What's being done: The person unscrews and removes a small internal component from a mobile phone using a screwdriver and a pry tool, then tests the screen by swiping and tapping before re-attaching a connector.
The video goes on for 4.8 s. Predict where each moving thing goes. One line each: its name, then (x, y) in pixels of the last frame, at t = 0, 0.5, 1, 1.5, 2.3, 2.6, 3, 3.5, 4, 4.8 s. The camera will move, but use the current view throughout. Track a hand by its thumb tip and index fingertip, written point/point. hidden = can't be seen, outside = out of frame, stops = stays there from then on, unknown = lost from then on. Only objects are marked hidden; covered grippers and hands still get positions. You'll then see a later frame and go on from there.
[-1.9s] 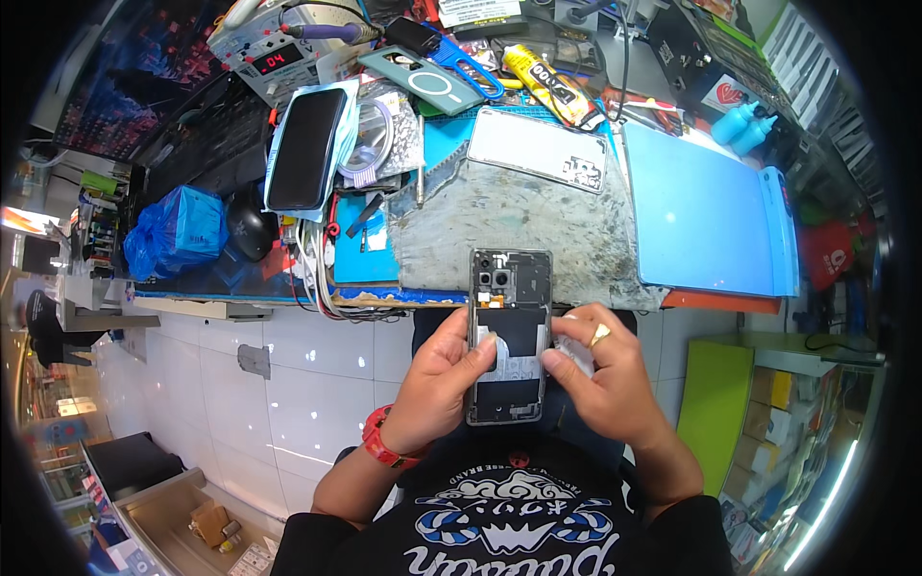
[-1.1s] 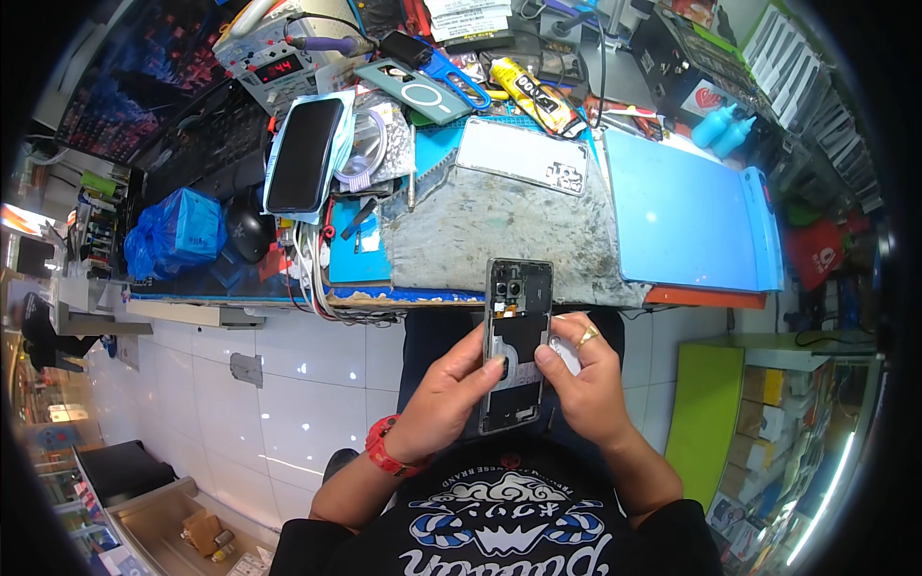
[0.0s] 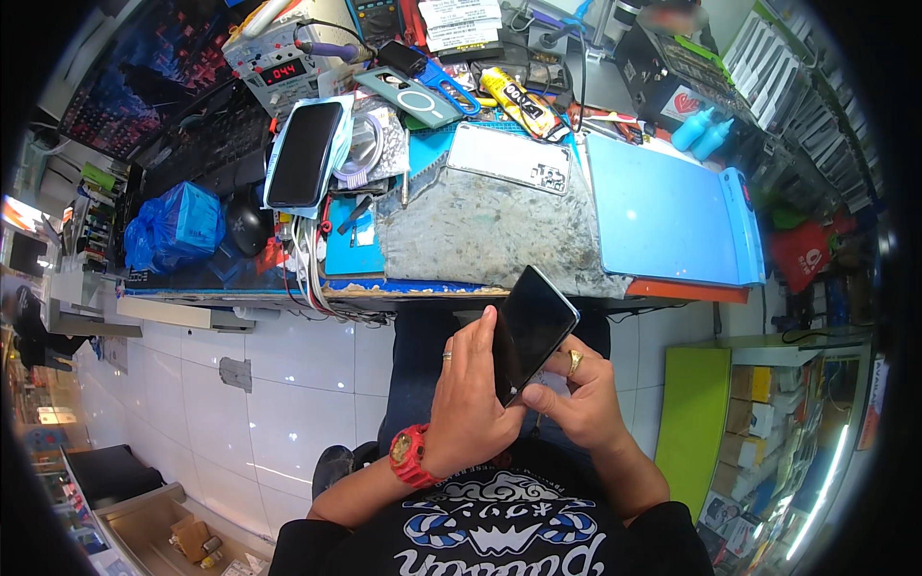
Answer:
opened smartphone with exposed internals: (532, 331) (475, 327) (459, 318) (467, 317) (456, 298) (466, 279) (496, 256) (473, 256) (482, 240) (484, 233)
small white wipe: (549, 384) (591, 305) (476, 201) (476, 201) (476, 201) (476, 201) (476, 201) (458, 190) (443, 151) (443, 151)
white phone back cover: (510, 158) (510, 158) (475, 147) (497, 156) (514, 149) stops
left hand: (512, 391)/(490, 304) (483, 338)/(500, 312) (466, 331)/(475, 307) (470, 330)/(481, 309) (424, 293)/(465, 279) (441, 284)/(479, 270) (493, 271)/(522, 295) (481, 270)/(510, 298) (473, 262)/(505, 288) (530, 286)/(521, 249)
right hand: (521, 395)/(517, 361) (582, 313)/(575, 279) (486, 178)/(489, 144) (520, 180)/(525, 152) (533, 278)/(535, 274) (528, 317)/(519, 299) (555, 233)/(544, 233) (462, 207)/(483, 199) (598, 170)/(598, 169) (623, 82)/(631, 55)

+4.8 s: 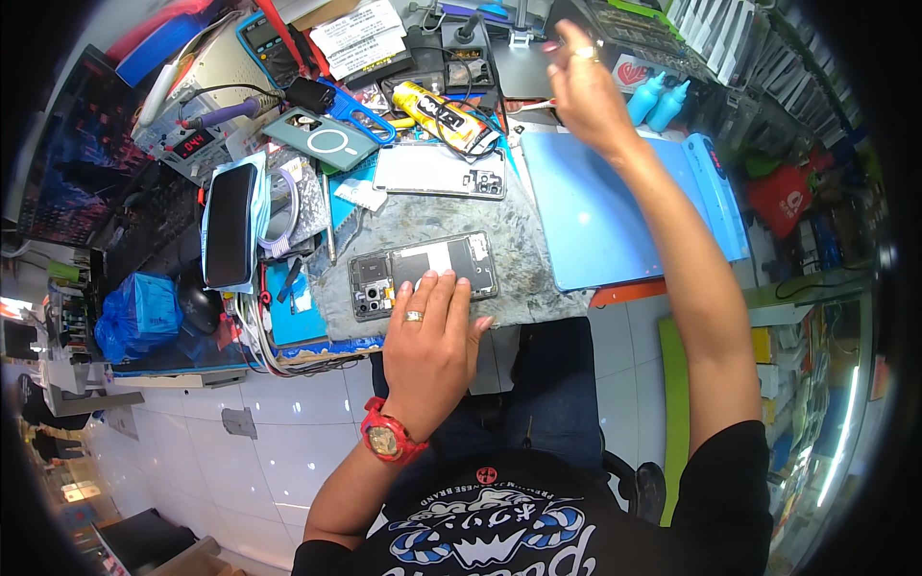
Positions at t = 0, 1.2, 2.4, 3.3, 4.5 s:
right hand: (553, 64)/(557, 32) (525, 269)/(532, 212) (510, 283)/(510, 267) (504, 275)/(513, 260) (511, 273)/(523, 241)

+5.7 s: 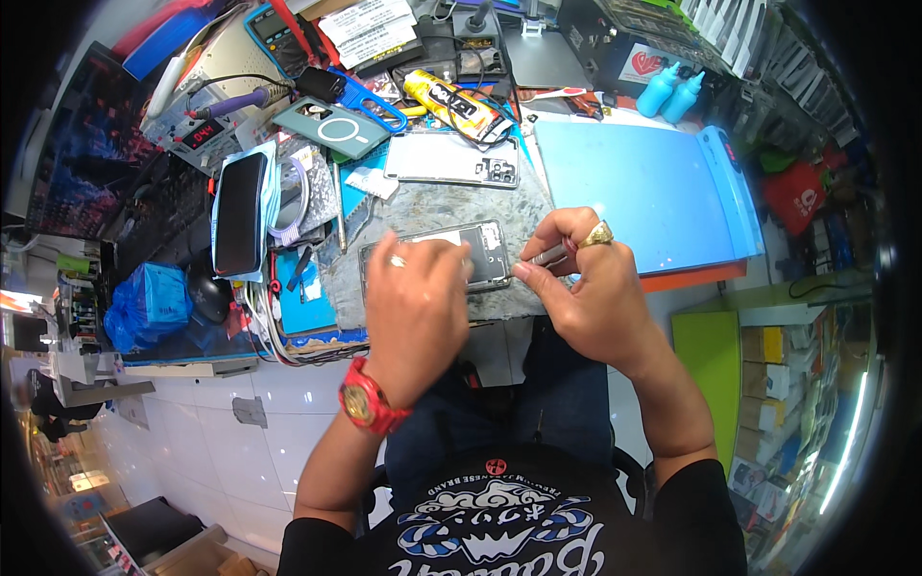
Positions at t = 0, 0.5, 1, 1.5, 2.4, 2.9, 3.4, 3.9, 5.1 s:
silver precision screwdriver: (547, 256) (530, 261) (521, 266) (517, 270) (523, 258) (534, 254) (543, 228) stops
left hand: (460, 267)/(461, 248) (476, 294)/(474, 276) (478, 294)/(477, 276) (479, 294)/(476, 282) (478, 296)/(477, 277) (490, 285)/(483, 268) (429, 213)/(429, 199) (495, 297)/(473, 260) (530, 310)/(475, 265)
right hand: (526, 269)/(540, 233) (513, 271)/(527, 246) (499, 275)/(513, 251) (497, 279)/(511, 253) (504, 272)/(511, 232) (517, 265)/(529, 222) (523, 241)/(537, 208) (512, 237)/(530, 221) (518, 238)/(530, 207)

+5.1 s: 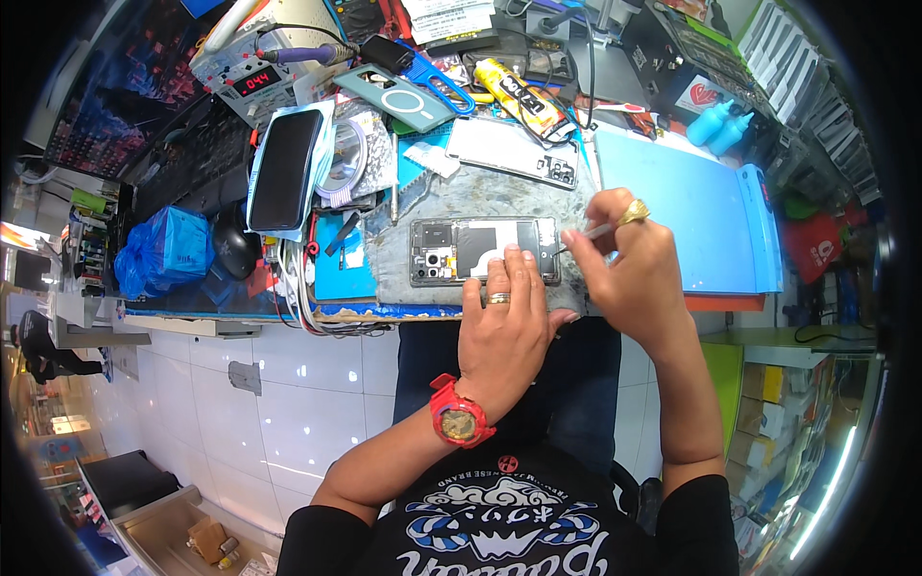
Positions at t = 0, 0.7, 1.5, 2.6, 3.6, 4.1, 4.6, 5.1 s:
silver precision screwdriver: (595, 233) (595, 229) (618, 212) (581, 203) (567, 212) (573, 214) (592, 206) (603, 213)
left hand: (567, 310)/(523, 258) (560, 301)/(523, 255) (531, 222)/(522, 216) (524, 269)/(526, 259) (524, 269)/(526, 259) (528, 265)/(524, 252) (534, 246)/(530, 235) (533, 239)/(528, 237)
right hand: (574, 237)/(592, 209) (567, 235)/(592, 207) (593, 219)/(617, 187) (565, 215)/(568, 192) (552, 216)/(561, 196) (556, 221)/(572, 194) (573, 219)/(587, 180) (587, 223)/(599, 185)

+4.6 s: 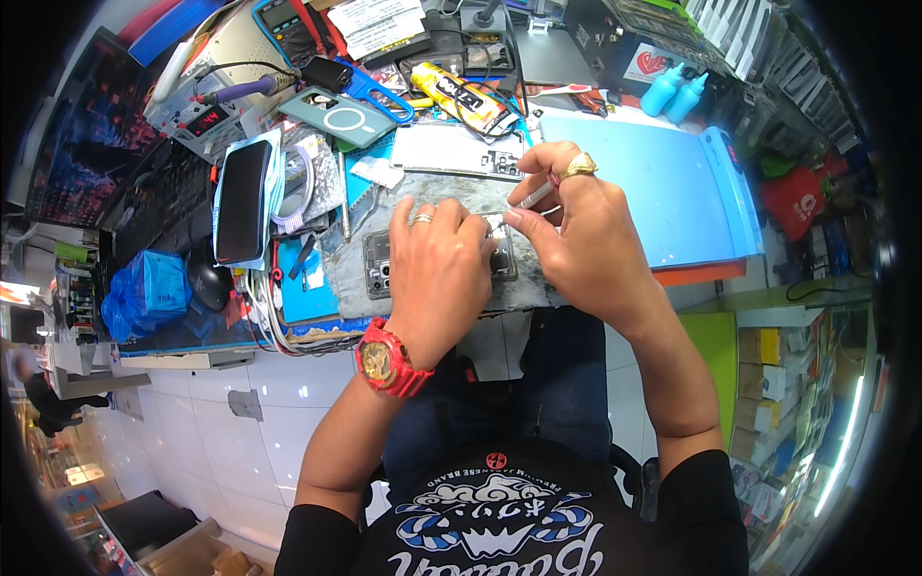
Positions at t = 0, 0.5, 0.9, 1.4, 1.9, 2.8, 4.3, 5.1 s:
silver precision screwdriver: (534, 197) (550, 202) (547, 200) (529, 205) (512, 207) (525, 209) (535, 182) (535, 175)
left hand: (488, 244)/(482, 234) (487, 238)/(482, 236) (483, 240)/(480, 236) (480, 235)/(478, 228) (416, 214)/(433, 195) (473, 252)/(466, 250) (480, 259)/(482, 248) (478, 261)/(481, 248)
right hand: (517, 213)/(525, 172) (535, 214)/(541, 175) (533, 213)/(537, 174) (516, 216)/(522, 193) (505, 217)/(513, 200) (514, 216)/(523, 186) (514, 191)/(531, 167) (517, 188)/(525, 166)

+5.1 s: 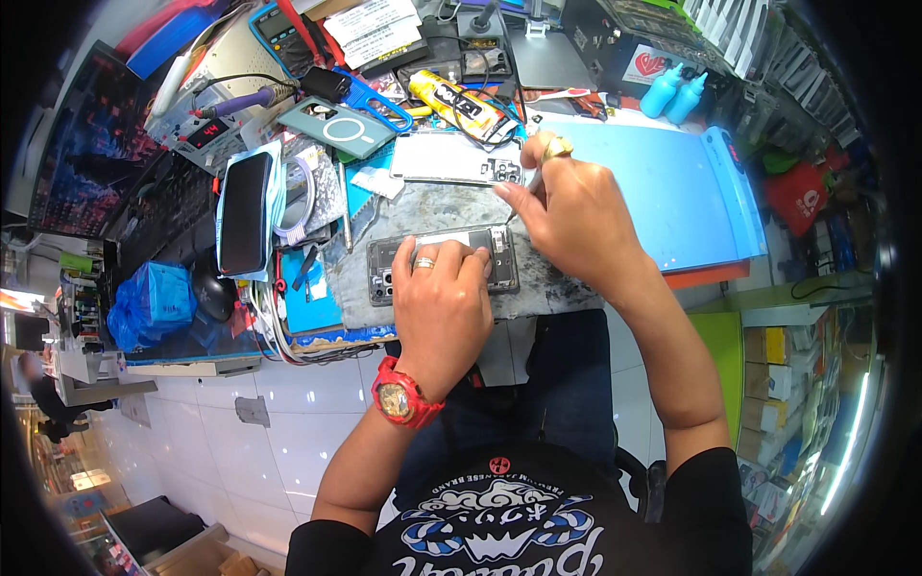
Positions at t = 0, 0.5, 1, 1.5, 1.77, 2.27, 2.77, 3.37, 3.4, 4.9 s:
opened smartphone with exposed internals: (442, 261) (443, 261) (444, 263) (462, 259) (444, 262) (443, 264) (444, 264) hidden hidden (466, 259)
silver precision screwdriver: (534, 183) (530, 183) (534, 186) (539, 179) (534, 187) (509, 202) (514, 188) (510, 185) (513, 183) (543, 177)
left hand: (480, 269)/(483, 256) (481, 269)/(482, 256) (490, 246)/(485, 233) (462, 212)/(457, 206) (464, 240)/(469, 223) (474, 262)/(477, 252) (476, 261)/(478, 253) unknown
right hand: (518, 196)/(525, 173) (513, 202)/(525, 173) (520, 200)/(528, 165) (519, 195)/(531, 159) (513, 202)/(527, 171) (497, 207)/(507, 196) (505, 194)/(511, 170) (500, 201)/(502, 170) (501, 198)/(504, 169) (521, 187)/(538, 161)

